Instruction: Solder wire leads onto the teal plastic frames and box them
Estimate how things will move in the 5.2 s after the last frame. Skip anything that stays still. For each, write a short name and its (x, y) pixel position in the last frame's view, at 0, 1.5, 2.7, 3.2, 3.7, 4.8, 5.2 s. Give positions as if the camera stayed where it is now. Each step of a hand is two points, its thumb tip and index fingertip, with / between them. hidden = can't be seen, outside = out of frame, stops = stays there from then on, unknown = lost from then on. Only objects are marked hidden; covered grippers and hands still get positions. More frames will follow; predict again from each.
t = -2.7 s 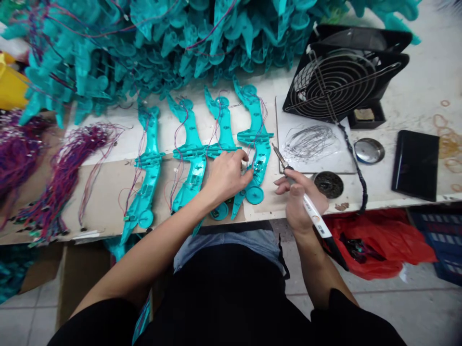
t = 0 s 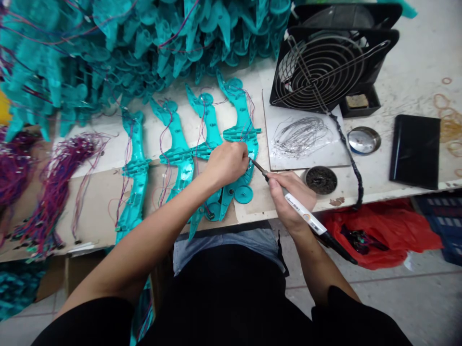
white-handled soldering iron: (293, 202) (296, 204) (294, 205) (296, 206) (329, 221) (353, 214) (364, 225)
left hand: (242, 155)/(244, 159) (242, 156)/(245, 159) (241, 156)/(243, 160) (242, 156)/(244, 161) (241, 157)/(244, 161) (249, 163)/(250, 162) (245, 149)/(247, 149)
right hand: (272, 180)/(265, 175) (274, 180)/(267, 176) (271, 184)/(265, 177) (274, 184)/(267, 178) (304, 191)/(300, 181) (324, 187)/(316, 183) (332, 192)/(327, 186)

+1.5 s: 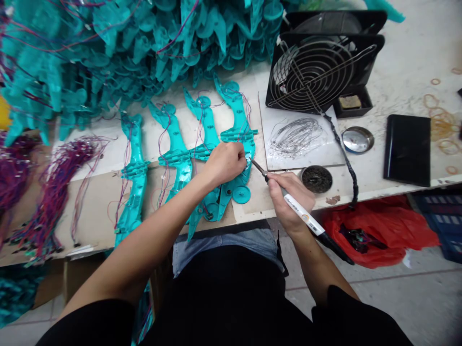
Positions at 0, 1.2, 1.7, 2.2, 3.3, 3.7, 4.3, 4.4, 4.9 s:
white-handled soldering iron: (292, 202) (290, 203) (291, 204) (323, 217) (347, 211) (358, 220) (351, 226) (350, 226) (293, 210)
left hand: (240, 156)/(242, 159) (239, 156)/(241, 160) (239, 156)/(241, 161) (239, 157)/(241, 161) (246, 163)/(247, 162) (241, 149)/(243, 149) (246, 157)/(250, 156) (247, 155)/(250, 155) (235, 164)/(236, 168)
right hand: (271, 179)/(264, 175) (267, 182)/(261, 176) (270, 183)/(263, 177) (299, 189)/(295, 179) (319, 185)/(311, 181) (326, 190)/(321, 183) (321, 192)/(315, 186) (318, 192)/(312, 186) (269, 187)/(261, 183)

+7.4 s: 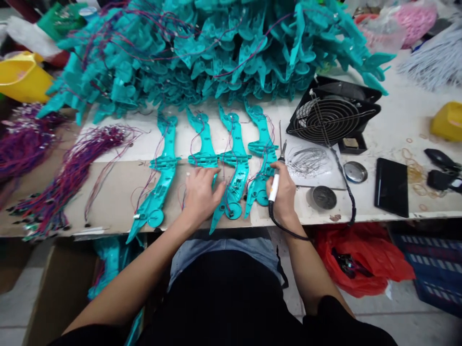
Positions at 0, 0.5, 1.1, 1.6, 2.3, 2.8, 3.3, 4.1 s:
white-handled soldering iron: (276, 181) (279, 204) (262, 197) (224, 196) (231, 208) (187, 229) (154, 195) (164, 196)
teal plastic frame with wires: (263, 148) (256, 162) (241, 156) (205, 154) (203, 163) (158, 171) (142, 150) (151, 153)
teal plastic frame with wires: (166, 162) (166, 162) (166, 162) (166, 162) (166, 162) (166, 162) (148, 158) hidden
left hand: (225, 179)/(222, 170) (230, 186)/(234, 175) (243, 184)/(248, 175) (204, 185)/(209, 175) (206, 194)/(215, 187) (153, 215)/(174, 202) (118, 187)/(141, 186) (147, 171)/(159, 171)
right hand: (273, 179)/(270, 165) (267, 198)/(267, 182) (244, 189)/(260, 176) (205, 190)/(220, 174) (205, 202)/(227, 182) (155, 223)/(180, 197) (128, 193)/(146, 172) (134, 196)/(163, 174)

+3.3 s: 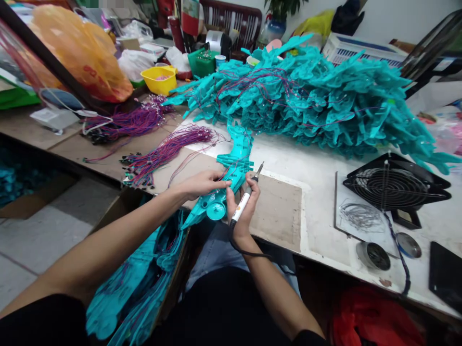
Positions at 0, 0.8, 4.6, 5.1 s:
white-handled soldering iron: (245, 199) (248, 203) hidden (289, 218)
teal plastic frame with wires: (238, 161) (239, 165) (112, 243) (122, 245)
left hand: (238, 184)/(235, 188) (246, 179)/(244, 181) (144, 245)/(129, 232) (146, 249)/(131, 235)

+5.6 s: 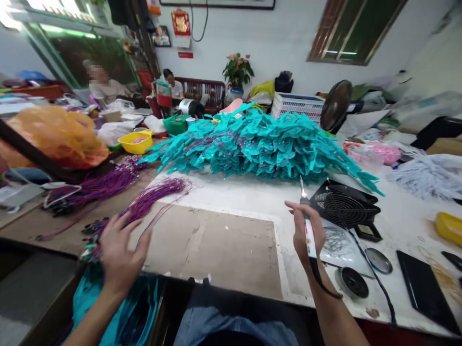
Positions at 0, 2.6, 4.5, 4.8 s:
white-handled soldering iron: (309, 231) outside hidden (307, 282)
teal plastic frame: hidden (310, 254) (317, 245) (317, 245)
teal plastic frame: hidden (220, 237) hidden (253, 223)
teal plastic frame: hidden (211, 229) hidden (228, 216)
teal plastic frame: hidden hidden (347, 180) (385, 136)
left hand: (145, 238)/(142, 214) (196, 300)/(209, 276) (361, 186)/(359, 181) (406, 141)/(400, 137)
right hand: (295, 211)/(292, 204) (332, 319)/(322, 298) unknown

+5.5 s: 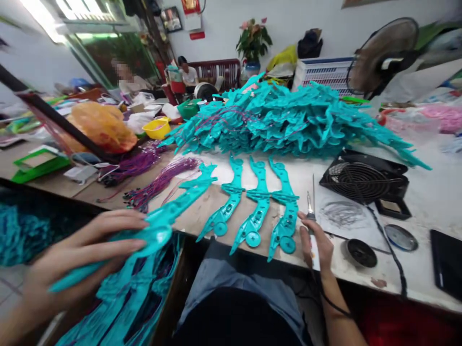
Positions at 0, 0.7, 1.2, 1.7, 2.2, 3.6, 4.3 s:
white-handled soldering iron: (313, 240) (294, 226) (294, 225) (302, 220) (283, 220) (215, 181) (237, 162)
teal plastic frame: (287, 199) (279, 195) (283, 197) (296, 196) stops
teal plastic frame: (261, 195) (261, 195) (261, 195) (261, 195) (277, 199) (250, 188) (250, 188)
teal plastic frame: (234, 189) (234, 189) (234, 189) (234, 189) (246, 189) (214, 175) (214, 175)
teal plastic frame: (165, 215) (209, 185) (217, 185) (221, 186) (224, 184) (205, 177) (205, 177)
red and blue wire lead: (171, 189) (171, 189) (171, 189) (171, 189) (171, 189) (171, 178) (189, 133)
left hand: (141, 242)/(158, 229) (187, 213)/(196, 200) (211, 216)/(217, 201) (243, 225)/(244, 206) (244, 229)/(245, 209) (175, 186)/(179, 189) (180, 122)/(189, 132)
right hand: (301, 228)/(300, 221) (283, 215)/(281, 207) (280, 220)/(282, 209) (289, 212)/(291, 204) (269, 217)/(271, 208) (203, 185)/(198, 174) (215, 163)/(224, 148)

